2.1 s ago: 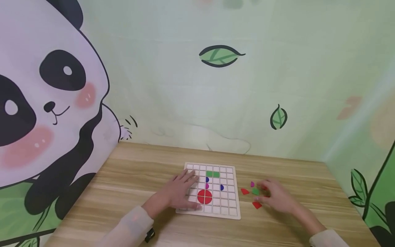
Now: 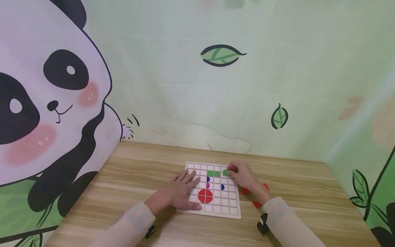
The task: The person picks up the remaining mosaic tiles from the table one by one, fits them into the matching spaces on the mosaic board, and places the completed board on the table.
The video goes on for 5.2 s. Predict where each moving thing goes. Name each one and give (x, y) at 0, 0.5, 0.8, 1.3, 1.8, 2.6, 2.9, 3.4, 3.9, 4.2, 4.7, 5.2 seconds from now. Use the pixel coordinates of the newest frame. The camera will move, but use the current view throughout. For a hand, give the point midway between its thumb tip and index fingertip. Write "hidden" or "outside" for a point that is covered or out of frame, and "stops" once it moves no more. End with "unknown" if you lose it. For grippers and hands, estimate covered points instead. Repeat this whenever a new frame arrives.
magenta semicircle tile: hidden hidden hidden hidden hidden (253, 183) (254, 183) (254, 181) (248, 179) (248, 179) (247, 180) (241, 177)
right hand: (222, 168) (221, 169) (221, 169) (220, 169) (233, 165) (246, 179) (246, 179) (246, 179) (246, 178) (242, 176) (241, 177) (235, 174)

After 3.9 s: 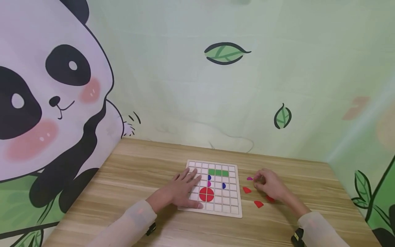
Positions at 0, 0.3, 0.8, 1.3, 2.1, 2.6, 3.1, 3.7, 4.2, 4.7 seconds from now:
magenta semicircle tile: (250, 178) (250, 178) (249, 180) (243, 177) (225, 177) stops
right hand: (247, 178) (244, 175) (243, 176) (237, 173) (221, 172) stops

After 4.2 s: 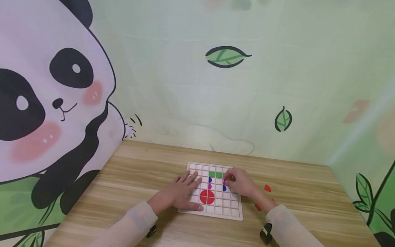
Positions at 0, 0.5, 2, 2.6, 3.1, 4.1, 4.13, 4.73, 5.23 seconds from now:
red quarter-circle tile: hidden hidden (246, 193) (244, 194) (246, 195) (219, 196) stops
right hand: (220, 176) (221, 178) (241, 187) (239, 189) (239, 189) (216, 188) (216, 188) (215, 188) (220, 186)

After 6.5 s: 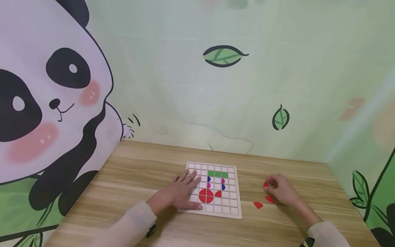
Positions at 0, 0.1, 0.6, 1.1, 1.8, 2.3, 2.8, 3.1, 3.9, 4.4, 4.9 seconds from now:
red quarter-circle tile: (266, 185) (266, 185) (266, 184) (266, 185) (242, 185) (227, 192) (225, 194) stops
right hand: (257, 182) (257, 182) (257, 181) (257, 182) (236, 180) (222, 185) (220, 187) (220, 187) (227, 181) (246, 190) (249, 199)

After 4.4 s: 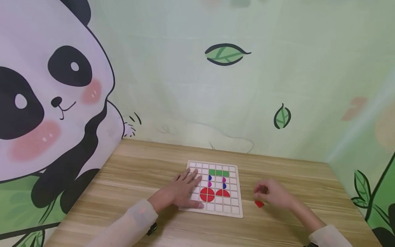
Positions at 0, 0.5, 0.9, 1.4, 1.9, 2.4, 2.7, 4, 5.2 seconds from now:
red quarter-circle tile: (259, 204) (259, 203) (259, 202) (245, 195) (226, 194) (220, 196) (219, 196) (219, 198) (219, 199)
right hand: (247, 189) (250, 198) (251, 198) (240, 190) (222, 189) (217, 190) (215, 190) (215, 195) (232, 184)

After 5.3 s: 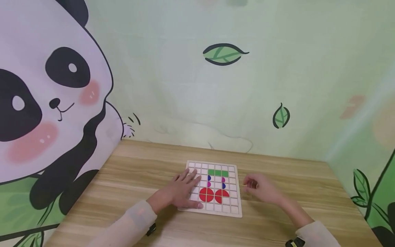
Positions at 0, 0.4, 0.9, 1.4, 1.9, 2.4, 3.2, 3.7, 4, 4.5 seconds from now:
red quarter-circle tile: (270, 198) (270, 198) (270, 197) (273, 197) (261, 192) (243, 191) (229, 195) (227, 196) stops
right hand: (237, 182) (256, 184) (262, 192) (264, 193) (253, 188) (236, 188) (221, 191) (220, 191) (221, 192) (218, 194)

